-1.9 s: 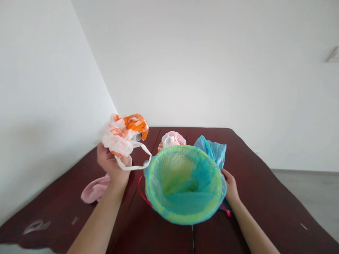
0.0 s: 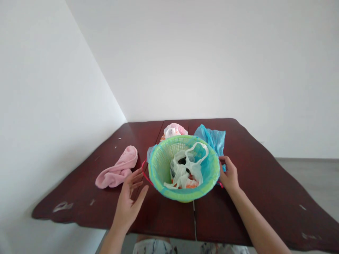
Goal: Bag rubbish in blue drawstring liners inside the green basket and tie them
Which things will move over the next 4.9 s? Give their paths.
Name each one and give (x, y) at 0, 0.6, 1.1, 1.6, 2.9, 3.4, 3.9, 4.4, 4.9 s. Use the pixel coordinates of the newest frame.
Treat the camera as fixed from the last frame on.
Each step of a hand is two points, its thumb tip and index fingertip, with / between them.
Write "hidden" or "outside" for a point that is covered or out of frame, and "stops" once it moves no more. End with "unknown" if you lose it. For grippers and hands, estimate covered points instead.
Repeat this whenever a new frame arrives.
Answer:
blue drawstring bin liner: (185, 171) (185, 171) (189, 175) (185, 176) (184, 166) (182, 160) (180, 160) (187, 163) (190, 167)
left hand: (145, 186)/(139, 171) (148, 184)/(152, 183) (155, 182)/(158, 184) (163, 186)/(167, 187) (134, 162)/(142, 165) (133, 141)/(142, 145) (120, 139)/(126, 146) (143, 169)/(141, 161) (122, 170)/(125, 175)
right hand: (218, 162)/(216, 162) (216, 186)/(211, 186) (222, 192)/(221, 194) (203, 219)/(209, 204) (211, 152)/(206, 145) (205, 131)/(200, 129) (215, 143)/(209, 135) (233, 158)/(229, 149) (248, 158)/(255, 155)

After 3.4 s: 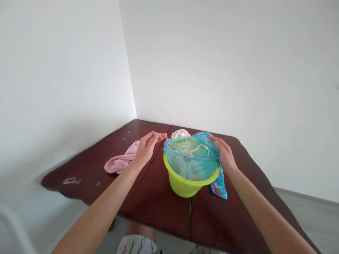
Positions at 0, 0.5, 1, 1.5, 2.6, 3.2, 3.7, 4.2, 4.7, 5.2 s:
blue drawstring bin liner: (192, 159) (192, 158) (197, 162) (203, 163) (192, 165) (192, 165) (201, 169) (207, 182) (201, 170) (197, 170)
left hand: (159, 134)/(162, 140) (152, 130)/(151, 137) (160, 159)/(157, 153) (155, 153)/(152, 158) (175, 147)/(176, 142) (173, 130)/(182, 113) (207, 217)/(215, 134) (221, 169)/(216, 172) (207, 139)/(206, 154) (211, 141)/(204, 160)
right hand: (214, 140)/(209, 138) (222, 152)/(217, 144) (236, 166)/(233, 158) (249, 167)/(254, 166) (222, 197)/(224, 149) (242, 151)/(229, 147) (246, 127)/(232, 127) (229, 167)/(219, 151) (221, 157)/(225, 173) (203, 176)/(209, 184)

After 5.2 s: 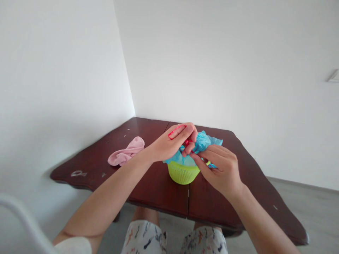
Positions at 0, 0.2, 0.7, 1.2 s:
blue drawstring bin liner: (190, 154) (197, 155) (198, 162) (191, 154)
left hand: (197, 124)/(193, 142) (203, 143)/(196, 148) (207, 152)/(224, 155) (180, 143)/(180, 154)
right hand: (194, 156)/(199, 162) (216, 148)/(207, 131) (202, 142)/(197, 145) (221, 131)/(216, 141)

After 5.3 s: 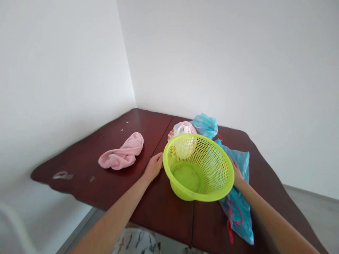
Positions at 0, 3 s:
green plastic basket: (198, 168) (197, 182)
left hand: (167, 155)/(164, 163) (184, 222)/(169, 188)

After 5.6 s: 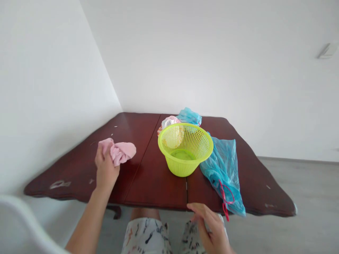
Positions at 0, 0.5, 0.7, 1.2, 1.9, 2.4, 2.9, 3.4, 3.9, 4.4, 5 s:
blue drawstring bin liner: (224, 169) (224, 169) (224, 169) (220, 163) (220, 158) (222, 160) (222, 163) (221, 164) (215, 199) (239, 194) outside
right hand: (200, 219)/(190, 209) (236, 215)/(226, 208) (236, 205)/(227, 199) (226, 193)/(224, 182) (222, 186)/(222, 179) (222, 185)/(222, 181) (219, 187)/(219, 183) (219, 187)/(217, 183) (210, 223)/(212, 231) (215, 211)/(214, 220) outside

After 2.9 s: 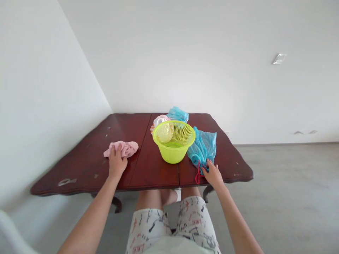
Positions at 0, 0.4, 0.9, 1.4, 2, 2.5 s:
blue drawstring bin liner: (203, 148) (202, 148) (195, 170) (203, 164) (218, 130) (182, 91)
left hand: (125, 156)/(120, 145) (114, 159)/(117, 154) (179, 176)/(183, 181) (199, 188)/(202, 168) (186, 140)/(188, 123) (154, 73)/(150, 58)
right hand: (203, 167)/(203, 165) (203, 167)/(202, 165) (194, 187)/(196, 193) (196, 177)/(196, 185) (246, 131)/(247, 132) (204, 95)/(210, 91)

